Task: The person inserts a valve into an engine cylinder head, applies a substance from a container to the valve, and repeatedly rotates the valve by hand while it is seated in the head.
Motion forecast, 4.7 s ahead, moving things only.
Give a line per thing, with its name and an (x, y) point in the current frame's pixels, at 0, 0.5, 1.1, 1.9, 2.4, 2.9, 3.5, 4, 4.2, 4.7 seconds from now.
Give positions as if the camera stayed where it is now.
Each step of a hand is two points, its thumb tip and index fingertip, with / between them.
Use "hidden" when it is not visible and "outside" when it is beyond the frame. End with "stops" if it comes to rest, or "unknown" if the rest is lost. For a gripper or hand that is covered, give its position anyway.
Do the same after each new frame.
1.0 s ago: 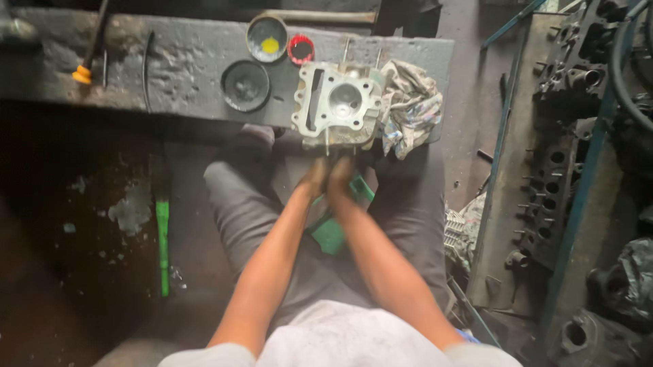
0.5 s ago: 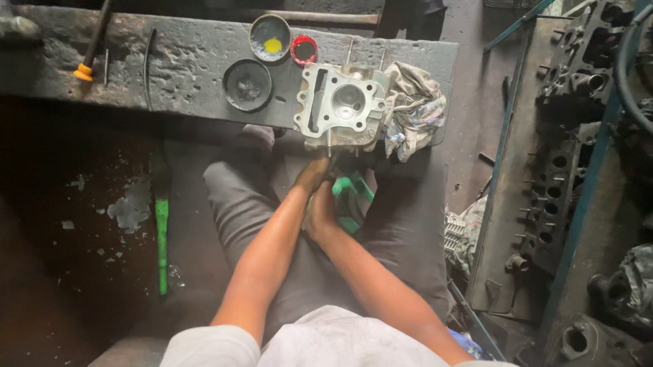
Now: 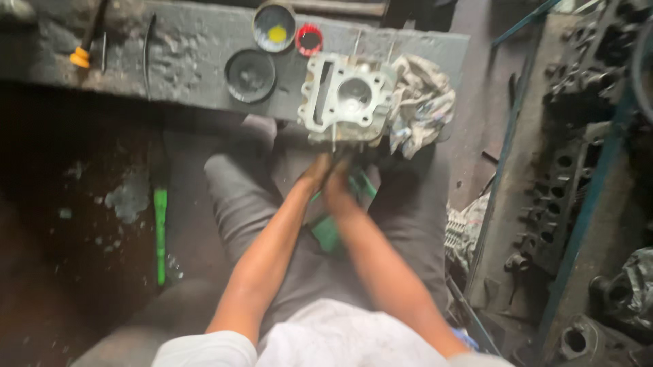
round-headed metal engine valve: (351, 103) (361, 97) (361, 97) (373, 90) (370, 94) (367, 94) (361, 96) (364, 95) (375, 87) (365, 89)
short black rubber lapping hose: (332, 166) (342, 162) (341, 159) (351, 156) (347, 157) (344, 156) (342, 160) (344, 157) (359, 153) (361, 169)
left hand: (332, 149)/(343, 155) (332, 163)/(346, 162) (337, 161)/(348, 156) (340, 158)/(354, 158) (344, 151)/(352, 150) (347, 149)/(347, 147) (342, 151)/(346, 149) (340, 150)/(346, 144) (343, 175)/(357, 159) (339, 146)/(345, 158)
right hand: (333, 157)/(341, 148) (353, 139)/(360, 133) (346, 147)/(353, 140) (368, 126)/(373, 122) (352, 145)/(356, 139) (340, 154)/(344, 148) (344, 150)/(347, 143) (355, 138)/(357, 131) (372, 117)/(372, 110) (370, 176)/(369, 176)

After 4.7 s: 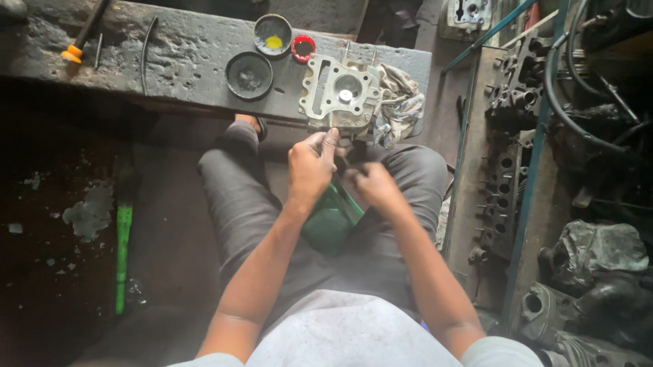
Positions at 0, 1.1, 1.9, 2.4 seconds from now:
silver engine cylinder head: (341, 95) (332, 82) (342, 83) (349, 88)
round-headed metal engine valve: (346, 96) (337, 89) (332, 90) (339, 94)
short black rubber lapping hose: (343, 165) hidden (328, 163) (327, 156)
left hand: (336, 130)/(338, 143) (394, 131)/(382, 107) (340, 150)/(333, 138) (328, 145)/(310, 107)
right hand: (351, 170)/(349, 171) (331, 166)/(331, 153) (325, 167)/(324, 159) (319, 163)/(312, 157)

